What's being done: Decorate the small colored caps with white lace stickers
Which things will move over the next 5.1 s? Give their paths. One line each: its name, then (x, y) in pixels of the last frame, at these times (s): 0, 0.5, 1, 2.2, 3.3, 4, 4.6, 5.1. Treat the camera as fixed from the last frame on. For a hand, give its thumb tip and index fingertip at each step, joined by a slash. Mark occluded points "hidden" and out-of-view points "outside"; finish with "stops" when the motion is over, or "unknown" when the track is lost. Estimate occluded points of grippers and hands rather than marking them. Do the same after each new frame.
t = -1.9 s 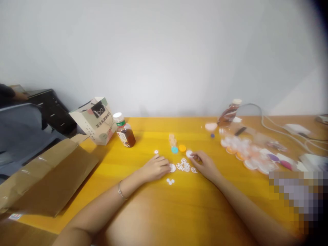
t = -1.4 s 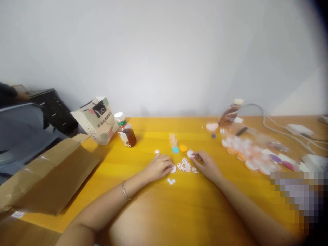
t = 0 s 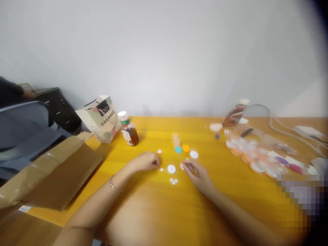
white round cap: (171, 169) (171, 169) (171, 170) (173, 169) (174, 167) (173, 167) (174, 168) (177, 166)
small white disc: (161, 169) (162, 170) (170, 169) (173, 169) hidden hidden hidden hidden
left hand: (156, 166)/(157, 168) (162, 166)/(163, 167) (171, 166)/(171, 168) (170, 168)/(173, 168) (167, 173)/(175, 168) (168, 173)/(174, 169) (174, 166)/(174, 167) (173, 167)/(177, 166)
right hand: (185, 167)/(183, 165) (183, 172)/(178, 171) (178, 180)/(170, 174) (180, 178)/(171, 172) (181, 176)/(174, 166) (181, 176)/(173, 169) (180, 176)/(172, 169) (180, 170)/(177, 162)

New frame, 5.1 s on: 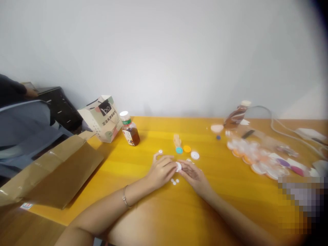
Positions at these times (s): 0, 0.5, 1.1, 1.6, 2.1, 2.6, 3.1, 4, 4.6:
white round cap: (178, 167) (184, 162) (180, 164) (178, 167) (178, 168) (179, 167) (178, 168) (177, 170) (176, 172)
small white disc: (172, 180) (172, 180) (174, 179) (175, 169) (176, 169) hidden hidden hidden hidden
left hand: (174, 168)/(178, 166) (174, 177)/(175, 176) (173, 179)/(173, 179) (174, 173)/(175, 170) (174, 173)/(177, 172) (168, 163)/(172, 162) (163, 169)/(163, 169) (171, 169)/(173, 169) (172, 170)/(173, 170)
right hand: (181, 171)/(178, 162) (187, 163)/(186, 158) (183, 168)/(182, 161) (180, 172)/(179, 164) (180, 172)/(179, 164) (181, 171)/(180, 163) (180, 171)/(179, 164) (179, 175)/(177, 166) (179, 176)/(176, 167)

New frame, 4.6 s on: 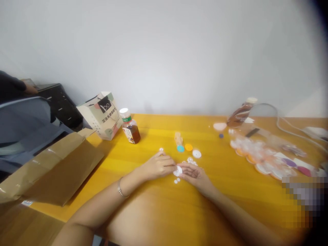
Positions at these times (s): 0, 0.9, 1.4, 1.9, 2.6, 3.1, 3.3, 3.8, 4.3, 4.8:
white round cap: (178, 171) (178, 170) (177, 171) (177, 172) (179, 167) (181, 165) (188, 158) (207, 148) (203, 150) (202, 150)
left hand: (173, 169)/(174, 169) (172, 170)/(179, 168) (177, 166)/(175, 167) (177, 167)/(175, 168) (176, 163)/(177, 164) (178, 167)/(179, 162) (175, 163)/(176, 159) (176, 167)/(180, 159) (179, 157)/(179, 158) (188, 153)/(191, 152)
right hand: (180, 175)/(178, 166) (181, 174)/(178, 165) (180, 175)/(177, 166) (180, 175)/(177, 171) (182, 171)/(179, 163) (183, 169)/(182, 160) (190, 163)/(191, 153) (207, 152)/(211, 145) (203, 153)/(206, 146) (202, 154)/(205, 146)

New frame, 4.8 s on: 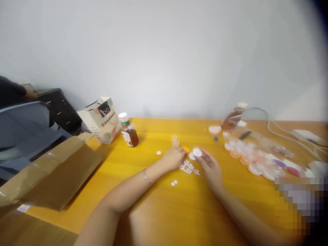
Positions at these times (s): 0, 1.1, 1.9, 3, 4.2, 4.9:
white round cap: (197, 152) (183, 162) (182, 165) (181, 168) hidden hidden
orange round cap: (186, 150) (174, 158) (179, 165) (179, 167) (173, 170) (174, 178)
left hand: (185, 155)/(187, 154) (172, 158)/(175, 151) (179, 168)/(182, 158) (177, 170)/(182, 162) (174, 174)/(175, 169) (174, 183)/(177, 175)
right hand: (197, 156)/(200, 149) (183, 167)/(183, 158) (182, 169)/(181, 160) (182, 171)/(181, 163) (194, 161)/(192, 159) (184, 173)/(183, 165)

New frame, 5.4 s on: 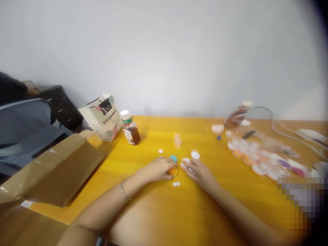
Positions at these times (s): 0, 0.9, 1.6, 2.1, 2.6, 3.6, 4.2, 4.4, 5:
white lace sticker: (193, 172) (194, 180) (190, 183) stops
left hand: (172, 175)/(176, 170) (181, 171)/(183, 163) (181, 162)/(178, 162) (181, 161)/(182, 158) (180, 163)/(182, 158) (179, 165)/(184, 160) (180, 167)/(182, 162) (180, 167)/(182, 166) (183, 168)/(185, 159)
right hand: (186, 169)/(183, 168) (185, 163)/(184, 164) (189, 161)/(189, 161) (185, 165)/(183, 165) (185, 166)/(181, 165) (185, 167)/(180, 165) (182, 168)/(179, 169) (182, 170)/(179, 171) (190, 164)/(191, 161)

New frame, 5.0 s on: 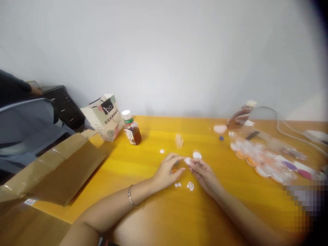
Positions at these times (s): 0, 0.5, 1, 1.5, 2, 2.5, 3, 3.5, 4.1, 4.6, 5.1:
white lace sticker: (188, 161) (188, 161) (187, 162) (185, 162) (182, 165) (181, 166) (182, 165) (182, 166) (176, 170) stops
white lace sticker: (191, 186) (186, 176) (183, 168) (179, 160) (181, 164) (181, 166) (182, 165) (182, 166) (176, 170) stops
left hand: (185, 169)/(187, 160) (189, 192)/(192, 190) (191, 190)/(197, 189) (180, 159)/(181, 156) (180, 162)/(184, 160) (181, 164)/(185, 162) (182, 164)/(183, 161) (182, 165)/(183, 164) (176, 169)/(178, 170) (176, 171)/(178, 173) (178, 171)/(179, 173)
right hand: (192, 165)/(193, 161) (190, 164)/(191, 159) (191, 164)/(190, 159) (187, 166)/(186, 160) (185, 170)/(182, 163) (184, 171)/(182, 163) (185, 169)/(182, 163) (184, 169)/(181, 163) (178, 180)/(177, 169) (178, 177)/(177, 170) (179, 177)/(178, 169)

